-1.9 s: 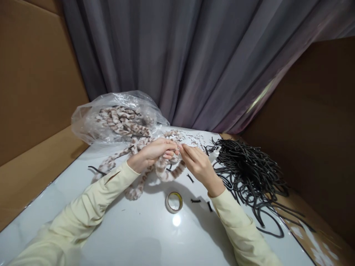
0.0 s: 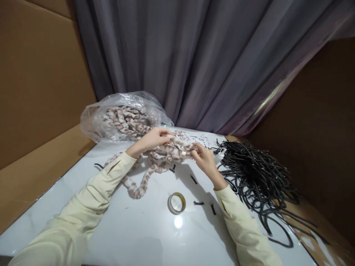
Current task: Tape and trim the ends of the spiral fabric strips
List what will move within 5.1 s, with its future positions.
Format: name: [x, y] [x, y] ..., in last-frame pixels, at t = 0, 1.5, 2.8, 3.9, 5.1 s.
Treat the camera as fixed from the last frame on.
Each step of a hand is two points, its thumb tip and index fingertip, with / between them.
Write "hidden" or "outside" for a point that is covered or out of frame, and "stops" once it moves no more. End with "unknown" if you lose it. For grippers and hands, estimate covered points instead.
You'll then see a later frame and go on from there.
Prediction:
white and brown fuzzy fabric strip: [164, 155] [127, 169] [145, 152] [154, 157] [163, 168]
left hand: [171, 140]/[174, 140] [115, 171]/[117, 176] [143, 124]/[147, 125] [170, 160]/[163, 170] [169, 194]/[159, 204]
right hand: [195, 150]/[190, 145] [141, 195]/[131, 174] [170, 148]/[175, 160] [166, 149]/[165, 156] [198, 145]/[208, 147]

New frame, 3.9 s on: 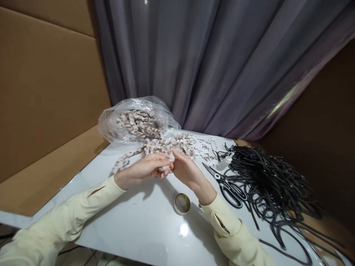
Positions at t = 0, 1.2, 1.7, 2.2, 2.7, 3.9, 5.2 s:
white and brown fuzzy fabric strip: [161, 157] [169, 169] [172, 165] [174, 158] [151, 158] [141, 165] [143, 166]
black-handled scissors: [223, 183] [223, 183] [223, 183] [223, 183] [223, 183] [223, 183] [231, 224]
left hand: [175, 160]/[168, 169] [173, 193]/[163, 201] [149, 172]/[157, 176] [155, 161]/[160, 166] [123, 155]/[135, 152] [183, 183]/[182, 186] [189, 193]/[180, 189]
right hand: [172, 149]/[171, 156] [205, 148]/[214, 150] [234, 140]/[244, 147] [254, 140]/[266, 151] [206, 142]/[215, 152] [193, 183]/[189, 179] [228, 244]/[229, 233]

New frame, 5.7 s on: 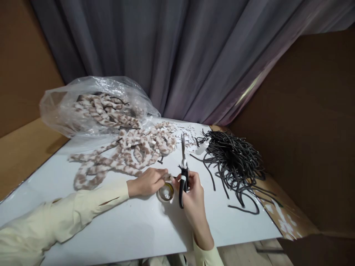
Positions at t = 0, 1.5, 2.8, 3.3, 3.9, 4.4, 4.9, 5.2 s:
black-handled scissors: [184, 173] [192, 199] [191, 194] stops
right hand: [175, 181]/[183, 177] [187, 206]/[201, 211] [190, 206]/[202, 202] [188, 208]/[200, 203] [183, 203]/[198, 201] [186, 209]/[196, 202] [182, 206]/[195, 202] [183, 205]/[198, 203]

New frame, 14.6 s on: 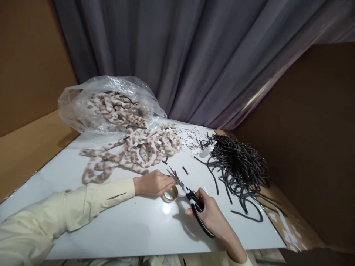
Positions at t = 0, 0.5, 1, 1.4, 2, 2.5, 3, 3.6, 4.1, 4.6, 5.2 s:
white and brown fuzzy fabric strip: [125, 158] [125, 158] [124, 157] [128, 155] [108, 151] [106, 147] [140, 153] [146, 152] [149, 151] stops
black-handled scissors: [191, 196] [203, 197] [231, 193] [232, 190] [230, 187] stops
roll of clear tape: [169, 193] [169, 193] [169, 193] [169, 193] [168, 188] [189, 165] stops
left hand: [173, 185]/[168, 188] [172, 180]/[172, 182] [172, 162]/[173, 162] [158, 129]/[158, 129] [115, 98]/[116, 100] [129, 112]/[128, 115] [159, 140]/[157, 137] [165, 137]/[163, 140] [166, 137]/[162, 138] [168, 140]/[164, 140] [166, 144]/[162, 142]
right hand: [187, 208]/[200, 204] [199, 207]/[210, 204] [229, 200]/[238, 203] [235, 196]/[237, 193] [172, 195]/[165, 187] [155, 173]/[158, 154] [159, 147]/[155, 139] [186, 140]/[186, 137] [184, 141]/[183, 142] [187, 139]/[185, 137] [184, 141]/[183, 139]

